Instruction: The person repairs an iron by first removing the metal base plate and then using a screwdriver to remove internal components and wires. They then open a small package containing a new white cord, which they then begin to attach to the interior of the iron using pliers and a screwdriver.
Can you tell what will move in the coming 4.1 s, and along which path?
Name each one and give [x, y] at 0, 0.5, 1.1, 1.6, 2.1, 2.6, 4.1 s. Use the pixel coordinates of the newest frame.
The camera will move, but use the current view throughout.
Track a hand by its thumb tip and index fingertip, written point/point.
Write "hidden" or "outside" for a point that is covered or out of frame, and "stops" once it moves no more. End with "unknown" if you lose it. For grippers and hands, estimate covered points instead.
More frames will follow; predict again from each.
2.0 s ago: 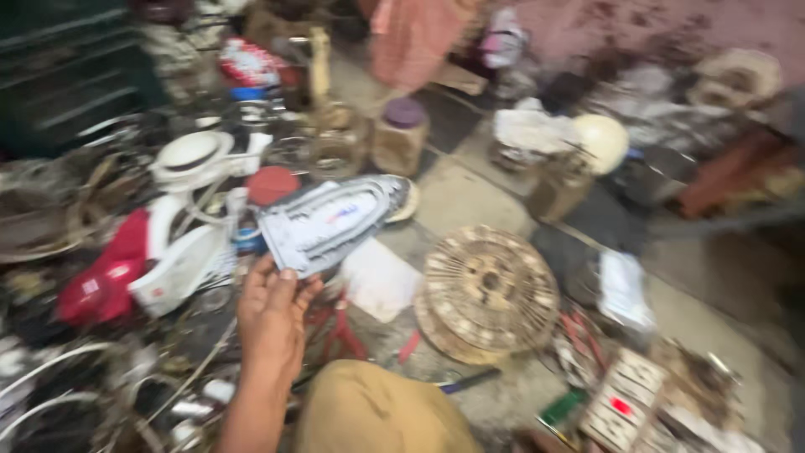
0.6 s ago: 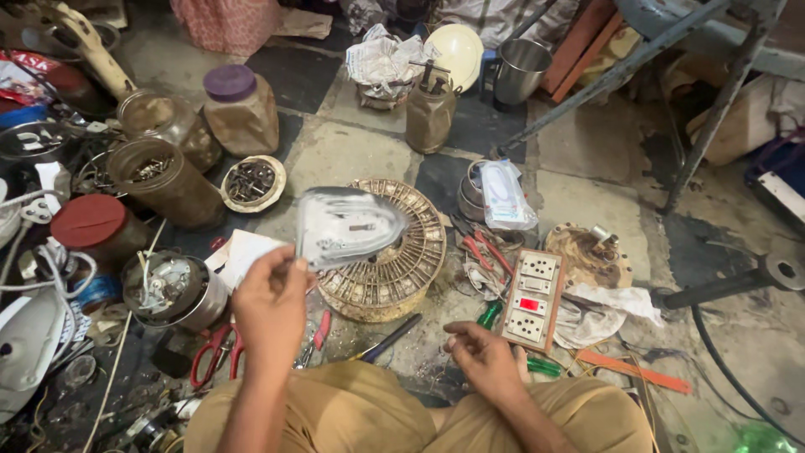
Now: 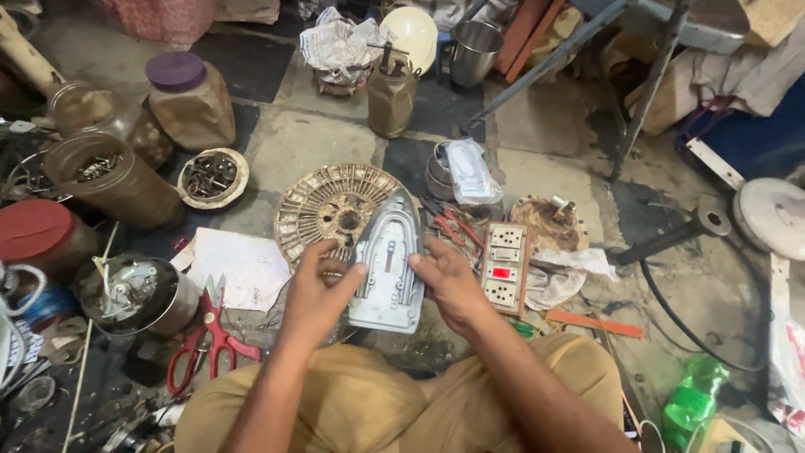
metal iron soleplate: [389, 264] [322, 242] [347, 251] [344, 252] [338, 248] [338, 248] [347, 252]
green-handled screwdriver with yellow shaft: [521, 331] [521, 331] [521, 331] [521, 331] [486, 311] [420, 337] [362, 304]
left hand: [360, 272]/[339, 244] [323, 243]/[308, 232] [345, 257]/[310, 244] [321, 244]/[301, 227] [296, 233]/[280, 221] [396, 274]/[401, 272] [331, 249]/[336, 237]
right hand: [410, 260]/[405, 241] [410, 309]/[409, 293] [432, 327]/[432, 318] [457, 313]/[458, 305] [438, 303]/[438, 299] [408, 281]/[402, 300] [368, 304]/[362, 285]

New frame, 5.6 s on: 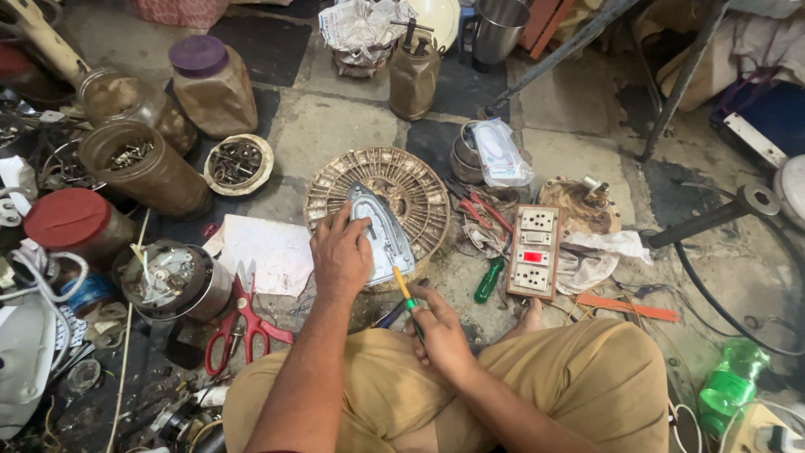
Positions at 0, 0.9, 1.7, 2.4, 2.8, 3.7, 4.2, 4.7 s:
green-handled screwdriver with yellow shaft: [409, 299] [465, 307] [448, 319] stops
clear plastic packet with printed card: [501, 152] [501, 152] [501, 152] [513, 139] [494, 229] [413, 219] [403, 226] [403, 227]
left hand: [362, 238]/[368, 222] [373, 240]/[365, 220] [372, 224]/[359, 204] [368, 202]/[363, 185] [441, 253]/[429, 220] [360, 233]/[358, 216] [353, 239]/[349, 222] [350, 240]/[347, 223]
right hand: [418, 309]/[409, 290] [468, 323]/[467, 300] [494, 219]/[491, 223] [517, 165]/[518, 161] [523, 254]/[514, 242] outside/[650, 415] [635, 450]/[630, 409] [669, 418]/[680, 395]

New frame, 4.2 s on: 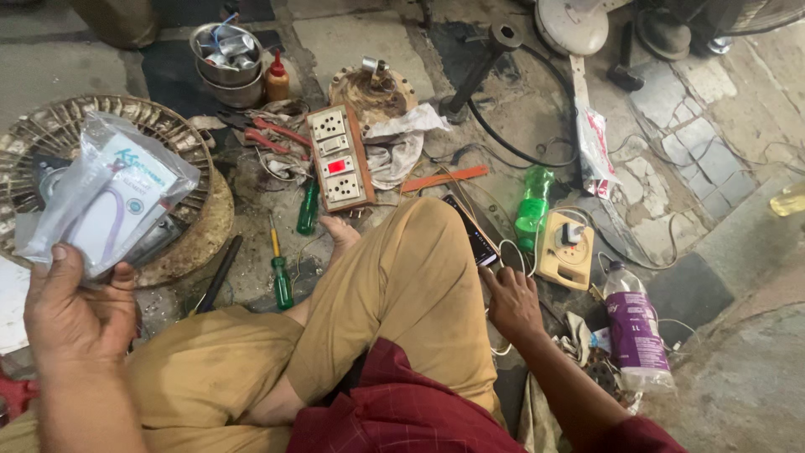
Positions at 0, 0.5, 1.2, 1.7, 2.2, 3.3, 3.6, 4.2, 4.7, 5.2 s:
green-handled screwdriver with yellow shaft: [279, 266] [279, 266] [279, 266] [279, 266] [279, 266] [254, 252] [257, 239] [262, 233] [311, 242] [293, 297]
clear plastic packet with printed card: [111, 199] [117, 200] [237, 255] [258, 246] [167, 249] [210, 252] [226, 279] [227, 271] [220, 254] [230, 265]
left hand: [64, 244]/[55, 223] [69, 247]/[59, 224] [207, 278]/[217, 260] [236, 269]/[219, 249] [164, 238]/[163, 241] [219, 235]/[218, 238] [219, 246]/[216, 236] [218, 244]/[216, 238] [202, 227]/[216, 228] [239, 232]/[201, 216]
right hand: [493, 297]/[481, 266] [503, 260]/[505, 237] [318, 220]/[319, 213] [323, 197]/[323, 195] [339, 194]/[338, 189] [285, 257]/[256, 238] [289, 240]/[264, 224] [286, 240]/[268, 223] [319, 242]/[322, 219] [273, 217]/[276, 213]

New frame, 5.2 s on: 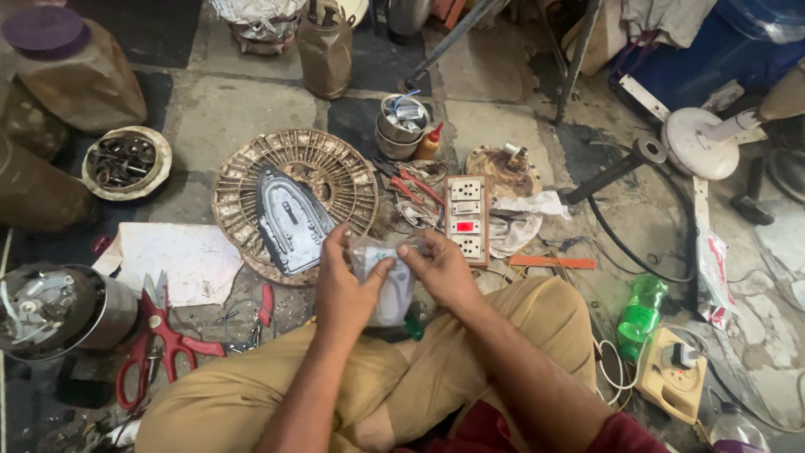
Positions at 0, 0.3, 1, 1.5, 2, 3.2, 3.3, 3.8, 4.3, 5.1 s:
clear plastic packet with printed card: [385, 283] [391, 282] [423, 297] [423, 309] [417, 276] [397, 292] [395, 291] [397, 299] [406, 300] [404, 300]
left hand: [383, 257]/[358, 235] [393, 270]/[390, 248] [396, 293]/[415, 273] [404, 303]/[404, 291] [376, 293]/[361, 295] [374, 278]/[375, 270] [377, 280]/[376, 271] [379, 283]/[381, 273] [397, 301]/[394, 289] [374, 285]/[367, 283]
right hand: [402, 251]/[403, 248] [405, 249]/[404, 246] [428, 257]/[425, 256] [423, 260]/[423, 261] [441, 237]/[439, 241] [410, 318]/[410, 292] [416, 322]/[410, 296] [424, 305]/[412, 297] [424, 296]/[417, 282] [416, 269]/[415, 265]

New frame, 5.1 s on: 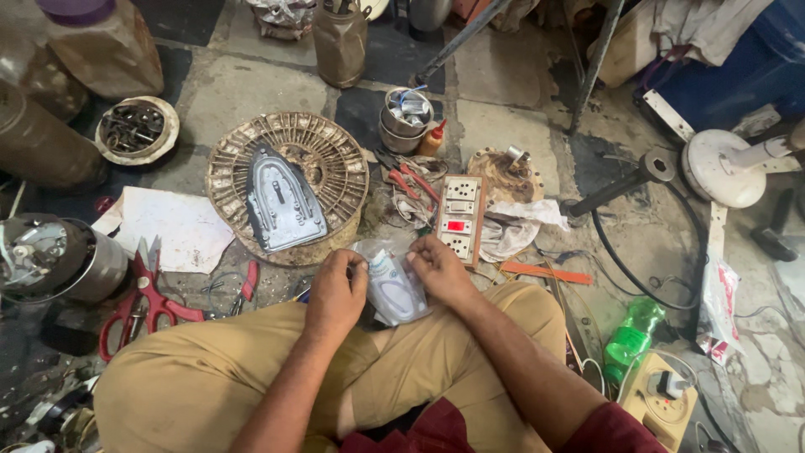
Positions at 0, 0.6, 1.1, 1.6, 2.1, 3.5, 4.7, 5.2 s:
clear plastic packet with printed card: [391, 284] [390, 297] [396, 301] [395, 300] [398, 273] [367, 240] [351, 252] [351, 257]
white U-shaped heating element: hidden hidden hidden hidden hidden [373, 232] [352, 241] [345, 248]
left hand: [362, 266]/[356, 263] [379, 272]/[367, 269] [391, 272]/[383, 271] [393, 275]/[382, 275] [406, 288]/[402, 282] [307, 240]/[305, 236] [306, 226]/[300, 218] [290, 230]/[297, 225]
right hand: [408, 257]/[407, 253] [403, 257]/[403, 250] [399, 273]/[405, 270] [394, 279]/[400, 275] [411, 271]/[413, 265] [416, 234]/[392, 239] [401, 243]/[387, 245] [394, 264]/[394, 244]

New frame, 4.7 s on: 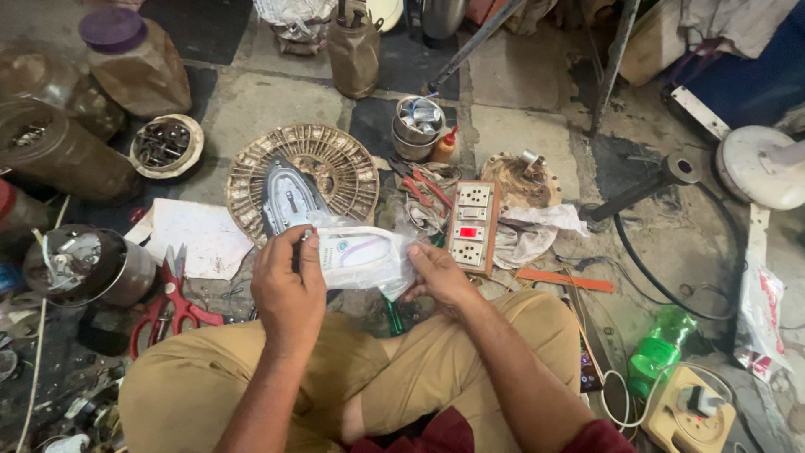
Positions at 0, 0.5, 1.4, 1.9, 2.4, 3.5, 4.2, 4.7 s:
clear plastic packet with printed card: [362, 259] [364, 264] [387, 260] [454, 224] [441, 218] stops
white U-shaped heating element: [360, 250] [355, 256] [376, 267] [345, 255] [350, 239] [278, 184] [285, 191] [274, 188]
left hand: [313, 238]/[307, 230] [300, 241]/[307, 236] [335, 280]/[330, 272] [303, 268]/[303, 255] [315, 264]/[306, 253] [276, 195]/[258, 164] [275, 199]/[263, 175] [272, 182]/[238, 177]
right hand: [410, 250]/[397, 252] [405, 270]/[406, 250] [418, 250]/[409, 230] [484, 241]/[494, 223] [390, 249]/[387, 230] [284, 174]/[287, 157] [292, 182]/[301, 172] [282, 184]/[288, 163]

